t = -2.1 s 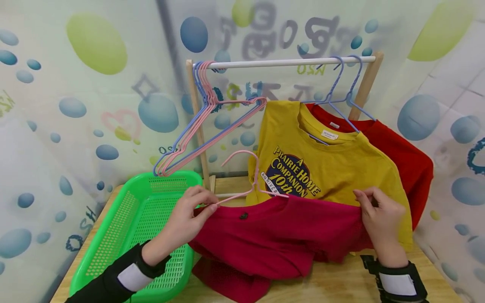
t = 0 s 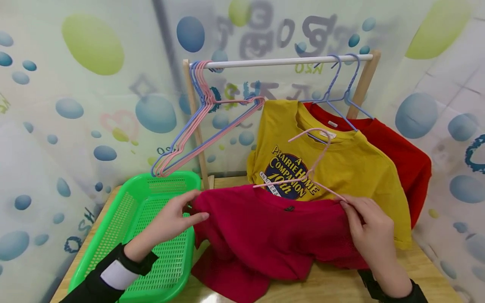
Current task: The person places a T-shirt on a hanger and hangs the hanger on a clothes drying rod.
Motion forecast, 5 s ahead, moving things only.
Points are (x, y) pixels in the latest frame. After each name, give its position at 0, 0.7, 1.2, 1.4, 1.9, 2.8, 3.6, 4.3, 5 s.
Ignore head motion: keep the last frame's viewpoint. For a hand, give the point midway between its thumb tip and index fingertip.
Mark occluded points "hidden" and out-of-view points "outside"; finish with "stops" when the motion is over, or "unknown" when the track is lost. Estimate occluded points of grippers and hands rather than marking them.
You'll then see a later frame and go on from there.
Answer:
crimson T-shirt: (269, 236) (273, 233) (270, 248) (270, 249) (270, 248) (274, 246) (270, 252) (276, 231) (298, 215)
pink plastic hanger: (308, 179) (314, 176) (278, 190) (271, 194) (265, 192) (253, 187) (269, 197) (296, 174) (316, 145)
left hand: (215, 206) (215, 196) (236, 201) (235, 206) (230, 204) (222, 201) (234, 204) (232, 216) (246, 257)
right hand: (347, 200) (350, 199) (320, 206) (316, 208) (336, 212) (377, 220) (338, 233) (358, 223) (366, 196)

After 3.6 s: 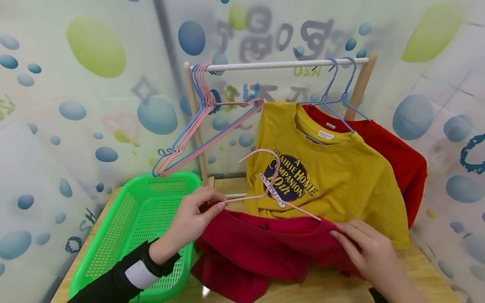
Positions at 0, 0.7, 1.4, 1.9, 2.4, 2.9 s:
crimson T-shirt: (269, 251) (275, 230) (296, 214) (295, 200) (291, 181) (290, 179)
pink plastic hanger: (268, 196) (294, 174) (314, 146) (316, 126) (321, 102) (314, 94)
left hand: (233, 204) (232, 215) (246, 256) (242, 247) (243, 244) (241, 243)
right hand: (336, 231) (355, 222) (363, 196) (359, 176) (358, 150) (352, 139)

